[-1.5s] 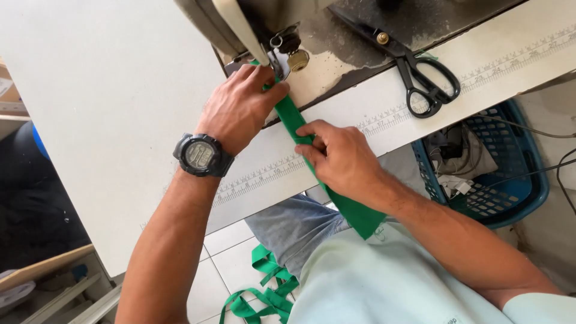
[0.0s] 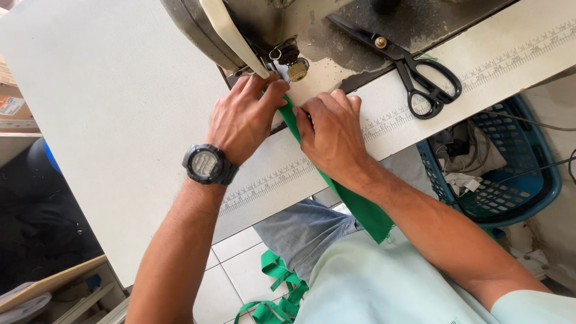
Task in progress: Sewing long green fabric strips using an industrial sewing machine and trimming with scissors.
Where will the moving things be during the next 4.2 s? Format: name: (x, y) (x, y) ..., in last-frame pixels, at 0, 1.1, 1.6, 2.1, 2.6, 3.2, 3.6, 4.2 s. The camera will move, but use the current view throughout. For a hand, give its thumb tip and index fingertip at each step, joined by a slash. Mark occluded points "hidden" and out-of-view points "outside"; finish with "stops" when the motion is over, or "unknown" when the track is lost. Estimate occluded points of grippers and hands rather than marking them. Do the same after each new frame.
long green fabric strip: (301, 142) (312, 157) (313, 160) (308, 157) (305, 159) (308, 156) stops
left hand: (277, 96)/(287, 88) (272, 85)/(275, 96) (262, 98)/(273, 82) (281, 107)/(268, 103) (272, 112)/(269, 88) (276, 117)/(272, 95) (275, 119)/(277, 105) (280, 118)/(279, 103)
right hand: (295, 109)/(305, 115) (296, 113)/(306, 120) (296, 109)/(306, 119) (292, 113)/(304, 124) (289, 114)/(300, 126) (288, 115)/(302, 128) (293, 115)/(305, 128) (293, 120)/(312, 129)

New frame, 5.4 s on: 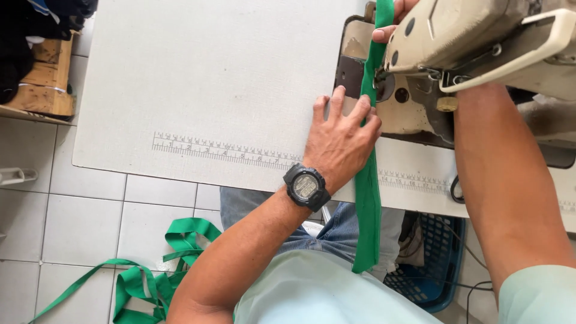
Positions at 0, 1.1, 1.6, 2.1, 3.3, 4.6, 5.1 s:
long green fabric strip: (368, 164) (361, 163) (368, 167) (365, 173) (369, 174) (360, 186) (354, 170)
left hand: (376, 129)/(371, 116) (376, 129)/(377, 113) (363, 130)/(381, 116) (363, 134)/(382, 115) (368, 134)/(384, 105) (356, 279)/(345, 286) (330, 277)/(327, 277)
right hand: (394, 77)/(395, 76) (432, 75)/(428, 70) (441, 111)/(435, 104) (390, 125)/(382, 103) (388, 123)/(384, 102) (350, 252)/(353, 249) (342, 265)/(345, 250)

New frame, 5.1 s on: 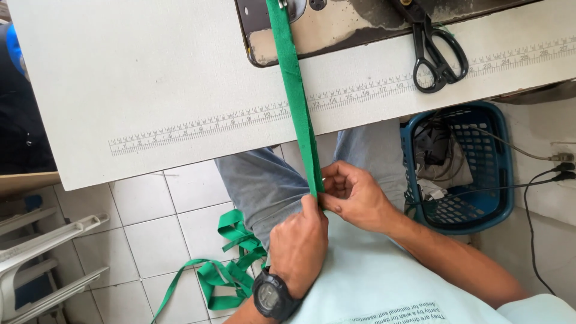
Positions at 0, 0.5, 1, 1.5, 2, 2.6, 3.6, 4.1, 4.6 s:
long green fabric strip: (298, 101) (302, 102) (304, 104) (308, 90) (302, 87) (303, 83) (304, 61) (302, 53) (299, 50)
left hand: (315, 214)/(310, 214) (310, 219)/(316, 217) (326, 220)/(317, 215) (292, 47)/(287, 45) (283, 33)/(288, 30) (288, 29)/(301, 32) (299, 26)/(300, 31) (297, 20)/(300, 26) (293, 19)/(299, 25)
right hand: (318, 198)/(317, 183) (309, 179)/(319, 174) (315, 179)/(317, 187) (326, 177)/(333, 182) (324, 174)/(326, 176) (327, 169)/(328, 175) (302, 80)/(319, 67) (299, 61)/(314, 45) (297, 58)/(308, 58)

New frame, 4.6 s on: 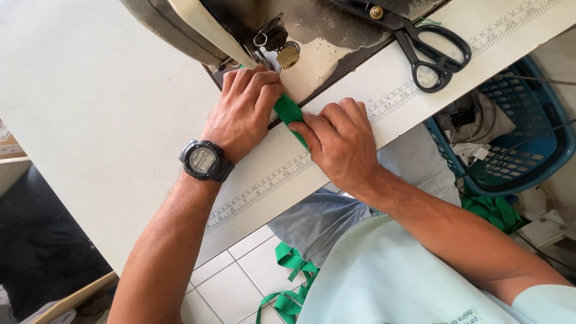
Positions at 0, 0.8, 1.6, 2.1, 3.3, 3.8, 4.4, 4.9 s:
long green fabric strip: (291, 114) (290, 114) (291, 108) (292, 109) (288, 137) (287, 137) (296, 135) (291, 137)
left hand: (274, 89)/(282, 92) (270, 88)/(279, 85) (255, 80)/(264, 73) (263, 77)/(264, 73) (267, 106)/(257, 92) (265, 105)/(260, 82) (279, 104)/(262, 87) (277, 106)/(261, 88)
right hand: (292, 123)/(302, 118) (298, 119)/(305, 121) (302, 116)/(308, 121) (305, 113)/(311, 119) (292, 126)/(306, 134) (290, 128)/(298, 133) (297, 124)/(316, 130) (291, 133)/(287, 123)

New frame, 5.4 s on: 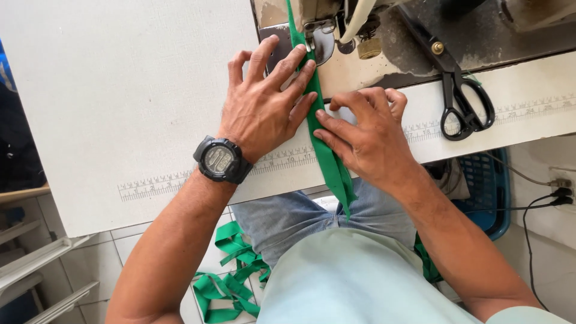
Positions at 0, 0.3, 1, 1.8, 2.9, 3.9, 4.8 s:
long green fabric strip: (318, 126) (317, 124) (315, 122) (316, 128) (315, 134) (316, 128) (320, 138)
left hand: (315, 93)/(311, 64) (313, 93)/(311, 52) (314, 64)/(297, 14) (329, 74)/(296, 8) (310, 100)/(317, 68) (310, 95)/(316, 69) (305, 87)/(311, 67)
right hand: (316, 131)/(320, 119) (317, 130)/(319, 118) (316, 133)/(319, 117) (317, 134)/(319, 117) (313, 137)/(316, 119) (311, 133)/(318, 113) (310, 116)/(316, 94)

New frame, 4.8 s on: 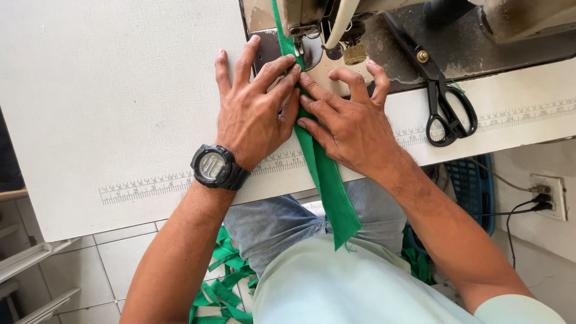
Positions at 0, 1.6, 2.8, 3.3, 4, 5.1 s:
left hand: (293, 92)/(299, 72) (300, 96)/(298, 68) (322, 237)/(308, 253) (322, 236)/(311, 253) (318, 243)/(312, 243) (301, 116)/(308, 119)
right hand: (298, 121)/(304, 99) (509, 228)/(523, 207) (319, 225)/(331, 220) (320, 224)/(329, 220) (312, 222)/(316, 232) (321, 221)/(329, 228)

